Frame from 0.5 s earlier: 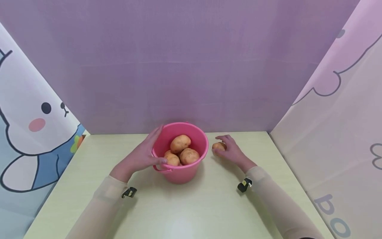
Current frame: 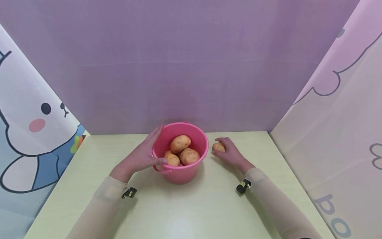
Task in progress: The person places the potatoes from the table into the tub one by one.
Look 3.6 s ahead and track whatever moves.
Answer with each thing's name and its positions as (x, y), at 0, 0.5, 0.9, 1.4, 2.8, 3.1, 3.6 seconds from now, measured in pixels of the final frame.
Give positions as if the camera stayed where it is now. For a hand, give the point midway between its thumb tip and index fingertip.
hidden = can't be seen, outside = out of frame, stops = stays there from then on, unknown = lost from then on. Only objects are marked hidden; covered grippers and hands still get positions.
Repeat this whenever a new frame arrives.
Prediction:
light brown potato: (219, 149) (220, 148) (219, 148) (219, 144) (219, 133) (219, 131) (217, 127)
right hand: (213, 146) (213, 147) (213, 147) (213, 143) (211, 134) (211, 132) (208, 129)

